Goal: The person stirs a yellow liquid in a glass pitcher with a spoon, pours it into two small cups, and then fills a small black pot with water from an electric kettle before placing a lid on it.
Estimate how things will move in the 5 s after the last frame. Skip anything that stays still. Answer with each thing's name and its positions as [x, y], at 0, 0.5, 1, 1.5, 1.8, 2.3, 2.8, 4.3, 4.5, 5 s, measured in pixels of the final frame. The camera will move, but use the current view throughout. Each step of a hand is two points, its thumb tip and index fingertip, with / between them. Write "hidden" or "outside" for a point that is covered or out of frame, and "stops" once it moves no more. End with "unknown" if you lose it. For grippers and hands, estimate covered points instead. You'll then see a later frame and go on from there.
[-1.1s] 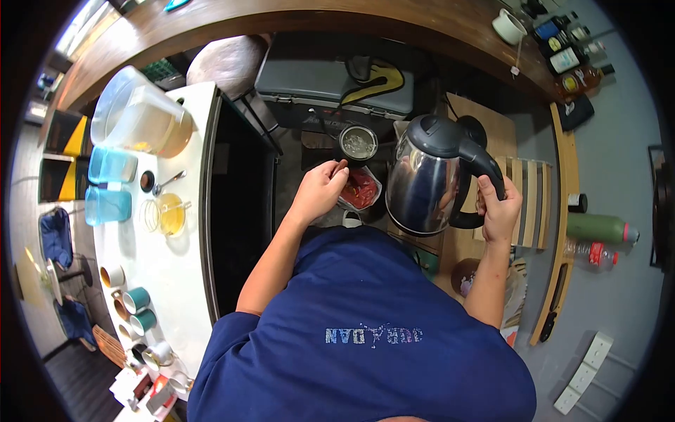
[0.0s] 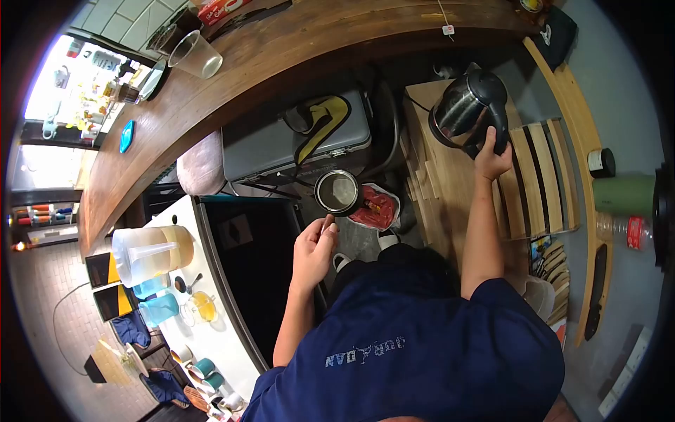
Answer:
small black gooseneck pot: [339, 192] [343, 184] [348, 190] [316, 204] [273, 243] [215, 341] [207, 366] [197, 348] stops
black lid with wooden knob: [179, 284] [179, 284] [179, 284] [179, 284] [179, 284] [179, 284] [179, 284] [176, 288] [172, 292] [169, 316]
left hand: [332, 222]/[337, 228] [338, 216]/[344, 221] [343, 221]/[348, 227] [321, 231]/[328, 234] [290, 264]/[298, 266] [243, 347]/[250, 348] [230, 369]/[236, 369] [217, 349]/[221, 347] [214, 348]/[221, 349] [212, 345]/[220, 346]
right hand: [491, 123]/[492, 131] [487, 122]/[487, 129] [483, 126]/[484, 134] [484, 133]/[503, 137] [421, 128]/[435, 127] [264, 211]/[267, 209] [207, 300]/[201, 294] [174, 291]/[168, 289] [168, 297]/[164, 290] [166, 321]/[158, 314]

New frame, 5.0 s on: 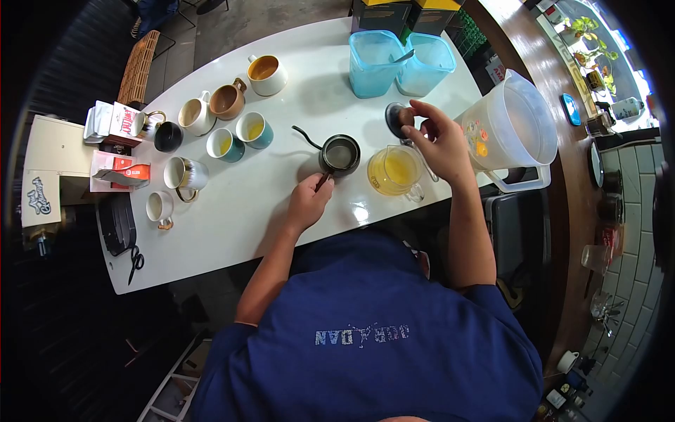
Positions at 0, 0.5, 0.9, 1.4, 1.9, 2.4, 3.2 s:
small black gooseneck pot: [340, 155] [337, 157] [333, 159] [333, 159] [333, 159] [337, 157] [355, 144]
black lid with wooden knob: [399, 119] [354, 143] [339, 152] [339, 152] [338, 151] [341, 151] [354, 138]
left hand: [330, 179]/[327, 191] [334, 180]/[331, 191] [295, 177]/[305, 186] [288, 180]/[300, 189] [303, 182]/[306, 188] [328, 191]/[323, 188] [343, 170]/[339, 176]
right hand: [406, 128]/[410, 104] [366, 151]/[357, 118] [348, 156]/[337, 131] [352, 151]/[344, 128] [350, 161]/[338, 145] [423, 169]/[429, 167] [422, 189]/[420, 188]

